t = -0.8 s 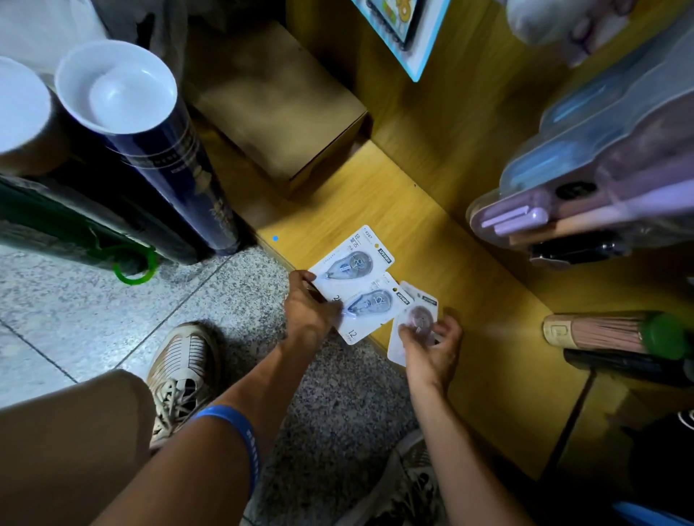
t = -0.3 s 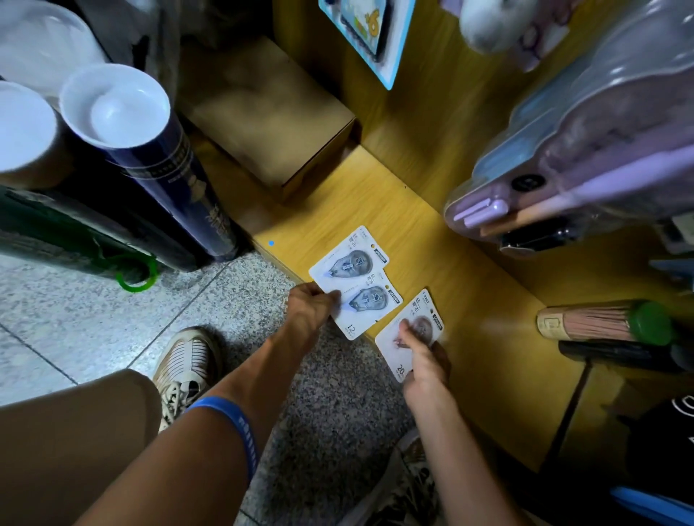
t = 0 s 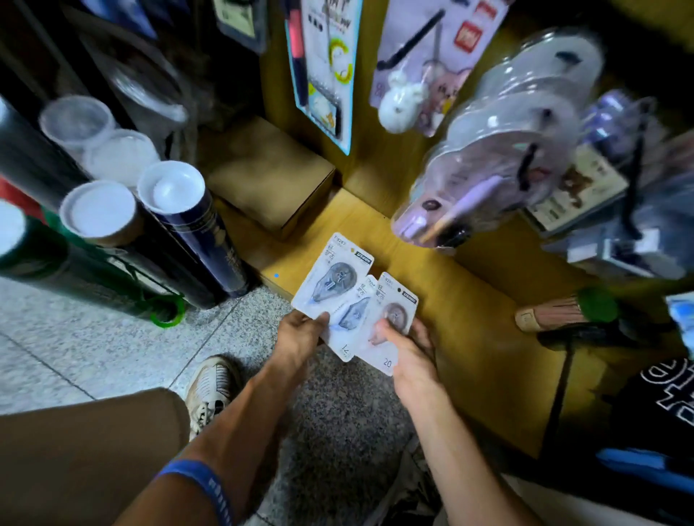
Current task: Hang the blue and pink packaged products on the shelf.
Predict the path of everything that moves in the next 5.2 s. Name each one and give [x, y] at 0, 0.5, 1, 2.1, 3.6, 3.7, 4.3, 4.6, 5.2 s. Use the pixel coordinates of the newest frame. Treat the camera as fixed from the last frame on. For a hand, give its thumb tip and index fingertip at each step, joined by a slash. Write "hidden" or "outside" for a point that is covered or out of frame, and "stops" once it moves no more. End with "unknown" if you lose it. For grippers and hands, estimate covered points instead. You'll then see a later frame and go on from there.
blue correction tape pack marked 20: [333, 279] [216, 275] hidden hidden hidden hidden hidden hidden hidden
blue correction tape pack marked 12: [351, 316] [272, 373] hidden hidden hidden hidden hidden hidden hidden
pink correction tape pack: [388, 322] [351, 342] hidden hidden hidden hidden hidden hidden hidden
left hand: [327, 316]/[326, 312] [229, 332]/[229, 339] unknown
right hand: [373, 328]/[389, 313] [321, 361]/[347, 315] unknown

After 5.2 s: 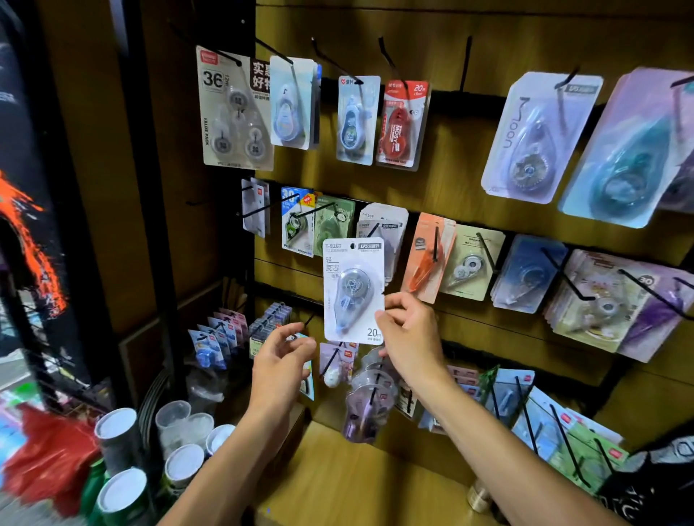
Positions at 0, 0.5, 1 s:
blue correction tape pack marked 20: [354, 291] [365, 277] [373, 254]
left hand: [313, 341]/[308, 324] [306, 341]/[304, 323] [290, 339]/[290, 321]
right hand: [379, 312]/[377, 307] [388, 295]/[378, 267] [391, 276]/[389, 252]

